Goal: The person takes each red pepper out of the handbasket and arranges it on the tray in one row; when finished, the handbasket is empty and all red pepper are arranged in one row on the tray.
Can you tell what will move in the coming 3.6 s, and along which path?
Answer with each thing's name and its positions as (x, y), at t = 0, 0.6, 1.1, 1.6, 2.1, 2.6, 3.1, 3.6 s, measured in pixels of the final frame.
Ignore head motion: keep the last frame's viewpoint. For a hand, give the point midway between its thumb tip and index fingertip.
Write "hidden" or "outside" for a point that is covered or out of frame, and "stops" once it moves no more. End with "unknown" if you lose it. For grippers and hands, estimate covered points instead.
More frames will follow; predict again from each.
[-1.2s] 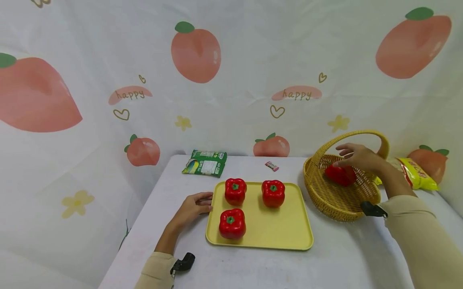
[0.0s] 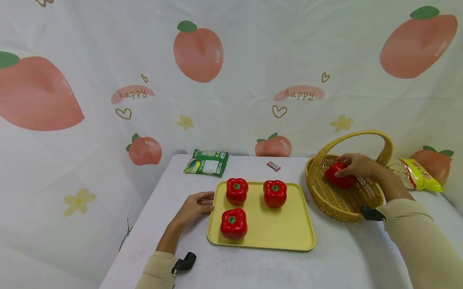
red bell pepper: (341, 175) (340, 172) (349, 174) (349, 186) (315, 205) (291, 217) (282, 223) hidden
right hand: (337, 168) (340, 167) (353, 175) (352, 188) (316, 207) (291, 220) (283, 226) unknown

